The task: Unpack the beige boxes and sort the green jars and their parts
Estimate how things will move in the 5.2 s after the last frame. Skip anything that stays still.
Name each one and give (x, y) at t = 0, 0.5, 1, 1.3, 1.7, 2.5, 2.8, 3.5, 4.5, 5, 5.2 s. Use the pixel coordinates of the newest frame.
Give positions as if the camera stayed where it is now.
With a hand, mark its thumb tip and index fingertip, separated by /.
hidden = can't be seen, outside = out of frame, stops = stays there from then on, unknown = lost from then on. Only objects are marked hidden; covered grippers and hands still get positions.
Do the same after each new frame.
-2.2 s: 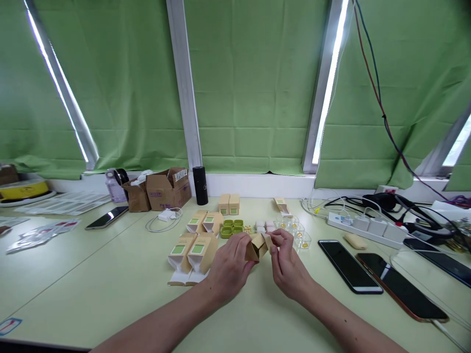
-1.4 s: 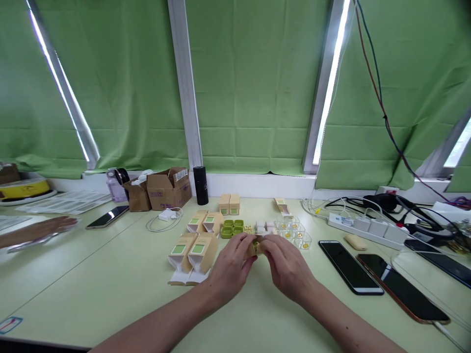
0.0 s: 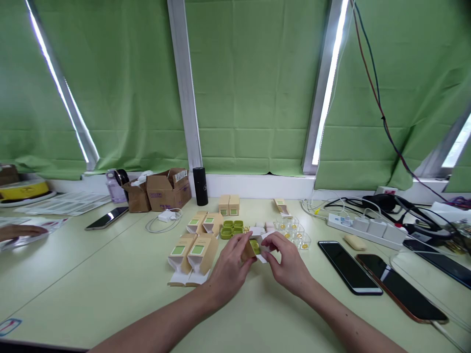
beige cardboard box: (251, 247) (253, 247) (251, 242) (252, 246) (252, 243) (244, 233) (240, 230) (242, 231) (251, 221) (261, 221) (260, 223)
green jar lid with gold ring: (255, 246) (260, 246) (271, 239) (265, 261) (268, 254) (274, 271) (269, 250) (265, 257) stops
white jar insert: hidden hidden hidden (262, 270) (265, 261) hidden hidden hidden hidden hidden hidden
left hand: (251, 257)/(253, 232) (252, 257)/(256, 233) (248, 251)/(251, 229) (247, 253)/(258, 234) (247, 250)/(256, 233) (239, 241)/(242, 220) (238, 239)/(238, 216) (240, 241)/(239, 219) (242, 216)/(242, 214) (250, 232)/(249, 219) (256, 239)/(253, 222)
right hand: (267, 253)/(264, 250) (266, 242)/(269, 249) (277, 231)/(278, 238) (265, 247)/(272, 253) (269, 239)/(275, 246) (276, 260)/(277, 262) (272, 241)/(273, 245) (269, 248)/(265, 247) (260, 224)/(253, 226) (268, 226)/(263, 226) (267, 228)/(263, 227)

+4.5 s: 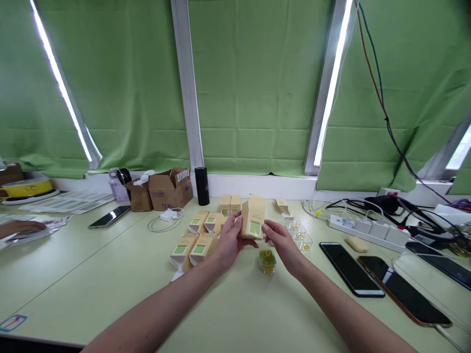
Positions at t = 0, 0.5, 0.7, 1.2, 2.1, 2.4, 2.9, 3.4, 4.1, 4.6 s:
beige cardboard box: (252, 222) (262, 222) (261, 224) (258, 225) (259, 225) (259, 225) (261, 227) (263, 229) (265, 233) (266, 234)
left hand: (244, 216)/(244, 214) (252, 233)/(251, 219) (258, 240)/(254, 222) (258, 240)/(252, 224) (253, 254)/(252, 223) (255, 248)/(251, 223) (247, 236)/(253, 223) (256, 241)/(252, 222) (242, 228)/(248, 230) (253, 234)/(249, 243)
right hand: (262, 225)/(255, 227) (269, 227)/(264, 227) (268, 228)/(264, 227) (264, 231)/(263, 229) (266, 230)/(261, 228) (266, 230)/(261, 233) (267, 228)/(263, 237) (268, 229)/(261, 237) (269, 227)/(261, 229) (270, 227)/(262, 228)

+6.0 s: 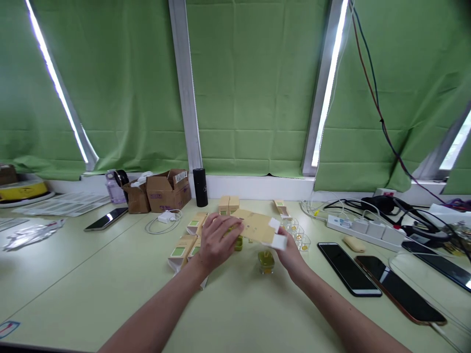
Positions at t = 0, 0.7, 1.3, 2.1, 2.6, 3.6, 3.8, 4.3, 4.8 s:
beige cardboard box: (256, 227) (251, 202) (263, 209) (271, 207) stops
green jar lid with gold ring: (266, 258) (266, 258) (266, 258) (266, 258) (266, 258) (259, 245) stops
clear jar base: (266, 267) (266, 267) (266, 267) (266, 267) (266, 267) (262, 254) (263, 252) (262, 248) (266, 249)
left hand: (238, 230)/(244, 231) (249, 195)/(247, 202) (259, 204)/(255, 203) (273, 206)/(270, 205) (267, 203)/(264, 201) (257, 248)/(256, 239) (256, 243)/(255, 238) (250, 237)/(251, 237) (252, 239)/(253, 238)
right hand: (264, 235)/(264, 231) (269, 248)/(264, 242) (268, 249)/(264, 240) (268, 249)/(264, 241) (272, 246)/(268, 238) (265, 255)/(262, 241) (264, 251)/(261, 243) (270, 244)/(265, 237) (271, 243)/(268, 232)

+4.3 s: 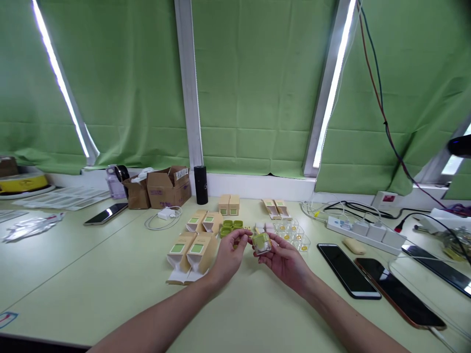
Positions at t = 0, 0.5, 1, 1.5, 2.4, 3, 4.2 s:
green jar lid with gold ring: (260, 240) (262, 242) (259, 242) (260, 246) (242, 232) (245, 234) (248, 237)
clear jar base: (263, 247) (266, 248) (265, 246) (268, 247) (283, 228) (287, 248) hidden
left hand: (250, 235)/(252, 236) (253, 238)/(253, 237) (255, 239)/(251, 241) (251, 245)/(253, 249) (241, 226)/(237, 231) (245, 230)/(240, 234) (249, 237)/(243, 241)
right hand: (271, 243)/(266, 236) (272, 242)/(269, 231) (264, 248)/(273, 228) (263, 258)/(268, 231) (287, 229)/(286, 230) (295, 246)/(289, 249) (274, 241)/(265, 226)

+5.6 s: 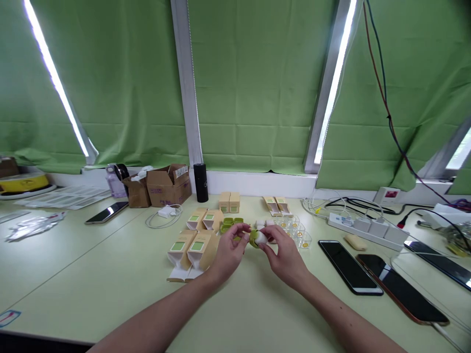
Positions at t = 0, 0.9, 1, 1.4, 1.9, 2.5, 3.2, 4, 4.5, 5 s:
green jar lid with gold ring: (254, 238) (251, 240) (251, 240) (250, 240) (250, 239) (250, 240) (254, 238) (247, 228) stops
white jar insert: (261, 238) (259, 241) (259, 241) (259, 242) (258, 241) (257, 241) (261, 238) (275, 224) (271, 227) (261, 234)
left hand: (252, 234)/(251, 230) (258, 241)/(258, 233) (257, 243)/(257, 233) (256, 244)/(258, 234) (254, 243)/(257, 233) (252, 240)/(259, 234) (258, 245)/(256, 233) (247, 234)/(243, 220) (244, 231)/(240, 218) (244, 231)/(240, 218)
right hand: (262, 242)/(259, 235) (261, 247)/(253, 233) (261, 247)/(253, 233) (260, 247)/(253, 234) (261, 246)/(253, 233) (260, 245)/(252, 232) (263, 240)/(258, 236) (281, 221)/(274, 219) (268, 234)/(271, 219) (270, 241)/(260, 229)

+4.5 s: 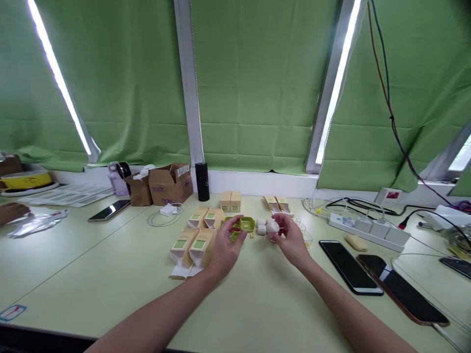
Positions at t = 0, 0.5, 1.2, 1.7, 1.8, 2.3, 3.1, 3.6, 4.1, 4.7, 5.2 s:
green jar lid with gold ring: (247, 225) (247, 225) (248, 226) (248, 226) (250, 227) (256, 230) (261, 235) (262, 237) (263, 239) stops
white jar insert: (273, 227) (263, 233) (261, 235) (262, 237) (262, 237) (262, 237) hidden hidden hidden hidden hidden
left hand: (246, 230)/(242, 217) (246, 230)/(242, 217) (246, 231)/(242, 218) (248, 233)/(243, 218) (249, 235)/(245, 220) (257, 239)/(250, 224) (258, 239)/(254, 228) (254, 238)/(256, 229) (256, 241)/(256, 237) (254, 241)/(254, 239) (252, 240)/(253, 243)
right hand: (269, 233)/(272, 219) (271, 241)/(262, 229) (272, 243)/(260, 229) (280, 231)/(281, 221) (276, 235)/(276, 225) (262, 246)/(264, 227) (263, 246)/(266, 230) (263, 247)/(265, 231) (262, 248)/(263, 233) (263, 248)/(261, 232) (262, 251)/(259, 235)

